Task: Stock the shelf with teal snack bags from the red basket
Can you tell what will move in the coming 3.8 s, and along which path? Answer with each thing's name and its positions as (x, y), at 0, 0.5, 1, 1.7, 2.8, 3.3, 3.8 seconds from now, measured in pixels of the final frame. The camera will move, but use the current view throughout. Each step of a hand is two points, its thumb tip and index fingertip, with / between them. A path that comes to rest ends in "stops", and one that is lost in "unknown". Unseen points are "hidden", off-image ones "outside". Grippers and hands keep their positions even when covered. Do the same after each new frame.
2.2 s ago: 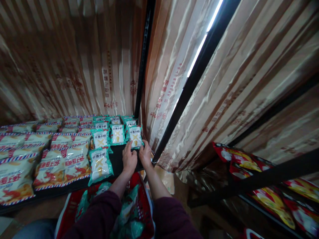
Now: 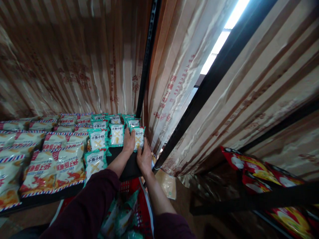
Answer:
teal snack bag: hidden hidden hidden hidden (110, 231) (109, 232) (108, 225)
right hand: (141, 148)/(144, 138) (141, 148)/(144, 138) (141, 148)/(145, 138) (142, 154)/(144, 142) (119, 232)/(117, 217) (124, 231)/(123, 216) outside/(99, 238)

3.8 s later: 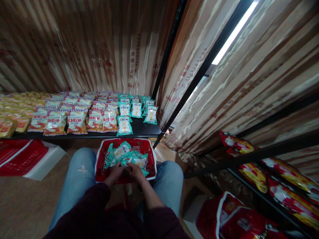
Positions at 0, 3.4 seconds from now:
left hand: (123, 167)/(125, 165) (129, 156)/(127, 160)
right hand: (128, 170)/(125, 164) (138, 157)/(133, 158)

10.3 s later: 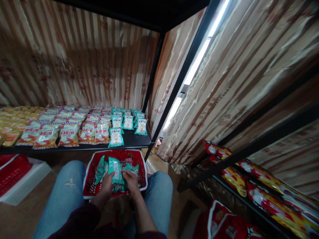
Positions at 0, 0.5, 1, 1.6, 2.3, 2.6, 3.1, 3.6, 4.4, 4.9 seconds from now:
teal snack bag: (116, 171) (115, 174) (117, 174) (117, 173) (120, 168) (122, 167) (129, 164) (129, 164) (131, 163) (129, 161)
right hand: (123, 174)/(121, 172) (124, 173)/(123, 172) (126, 173)/(124, 171) (125, 173)/(122, 171) (120, 176)/(124, 166) (121, 177)/(124, 165) (133, 170)/(130, 166) (134, 168)/(132, 166) stops

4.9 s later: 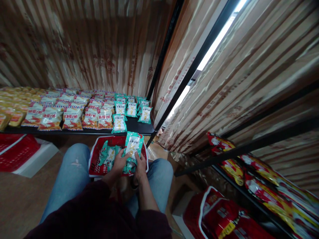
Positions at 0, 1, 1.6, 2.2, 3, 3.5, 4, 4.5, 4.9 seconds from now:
teal snack bag: (133, 147) (136, 143) (138, 137) (139, 127) (138, 119) (136, 116) (135, 115) stops
left hand: (132, 152)/(129, 150) (131, 148)/(130, 146) (132, 144)/(129, 139) (131, 138)/(131, 131) (135, 131)/(136, 126) (136, 126)/(136, 122) (136, 124)/(135, 120) stops
right hand: (136, 152)/(135, 150) (140, 150)/(139, 148) (141, 145)/(142, 142) (142, 134)/(144, 131) (143, 126)/(144, 123) (141, 123)/(143, 121) (140, 122)/(141, 119) (139, 123)/(138, 119) (139, 125)/(138, 120)

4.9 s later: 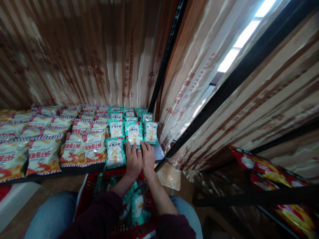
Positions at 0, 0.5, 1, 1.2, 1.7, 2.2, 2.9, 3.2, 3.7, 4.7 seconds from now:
right hand: (141, 150)/(139, 142) (140, 151)/(137, 143) (141, 150)/(138, 143) (148, 146)/(148, 138) (149, 140)/(151, 132) (147, 143)/(144, 135) (142, 143)/(138, 135) (143, 144)/(137, 138) (151, 141)/(155, 132) (156, 137)/(156, 126)

